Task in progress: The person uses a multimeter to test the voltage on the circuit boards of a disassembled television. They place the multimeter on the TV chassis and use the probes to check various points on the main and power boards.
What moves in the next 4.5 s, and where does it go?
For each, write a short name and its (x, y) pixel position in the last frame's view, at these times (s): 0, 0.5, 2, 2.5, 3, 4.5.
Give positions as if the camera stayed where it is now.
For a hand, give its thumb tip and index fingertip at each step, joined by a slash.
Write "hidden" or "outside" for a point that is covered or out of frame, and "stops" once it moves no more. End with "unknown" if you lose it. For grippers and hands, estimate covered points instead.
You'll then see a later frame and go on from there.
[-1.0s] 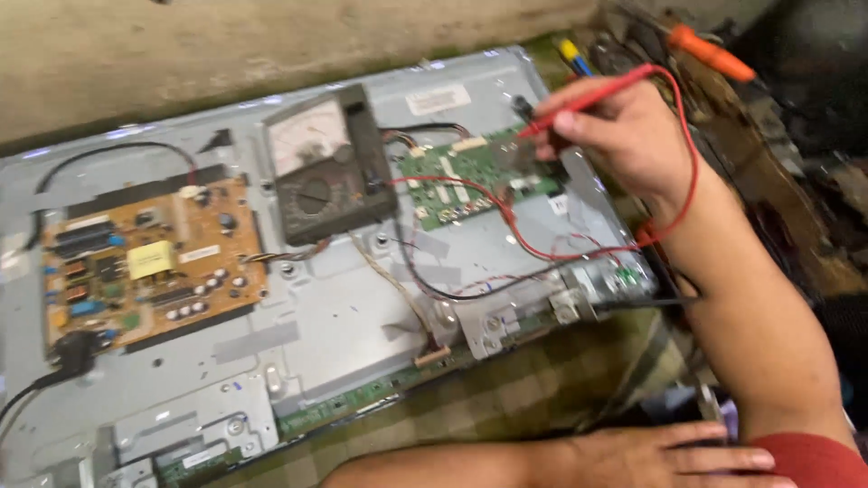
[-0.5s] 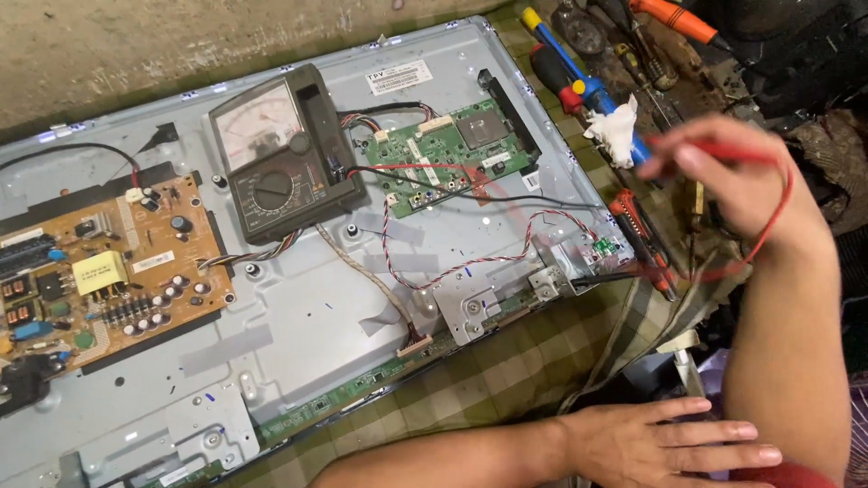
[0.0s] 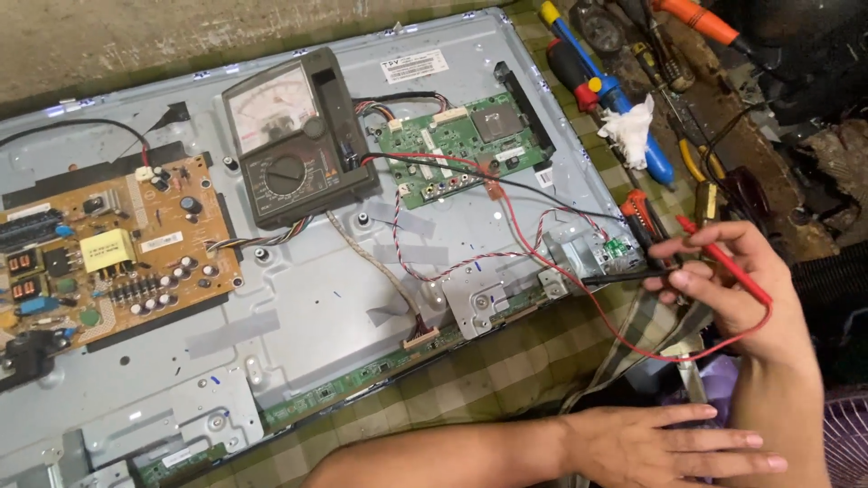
red multimeter probe: (728, 263) (617, 323) (543, 79) (513, 94) (508, 102) (506, 105)
black multimeter probe: (629, 277) (532, 282) (484, 307) stops
left hand: outside/(755, 485) (681, 463)/(741, 470) (666, 440)/(725, 400) (682, 403)/(718, 368) (683, 392)/(719, 362) (680, 381)/(721, 362)
right hand: (676, 278)/(696, 245) (573, 297)/(568, 296) (504, 86)/(502, 69) (472, 105)/(465, 108) (467, 114)/(464, 116) (466, 115)/(464, 116)

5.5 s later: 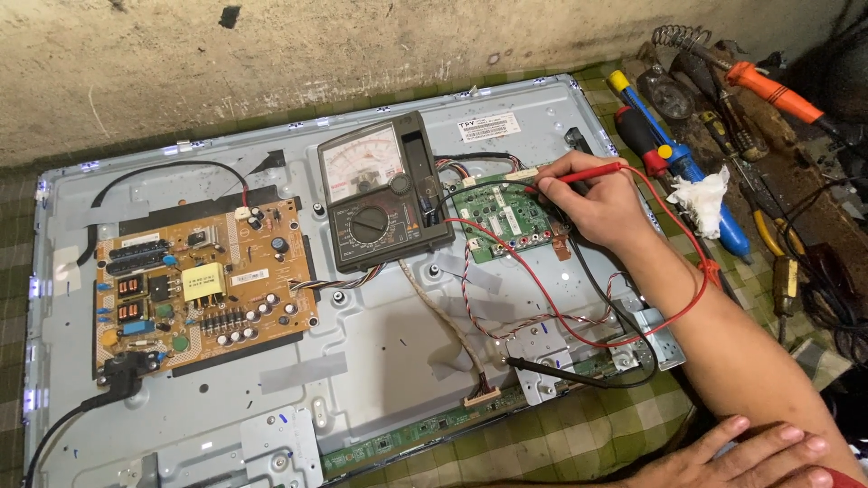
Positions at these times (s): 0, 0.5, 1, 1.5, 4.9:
red multimeter probe: (585, 174) (584, 174) (588, 172) (586, 172) (607, 158)
right hand: (543, 179)/(541, 182) (546, 181)/(539, 181) (546, 178)/(542, 180) (546, 179)/(543, 181) (566, 165)/(560, 165)

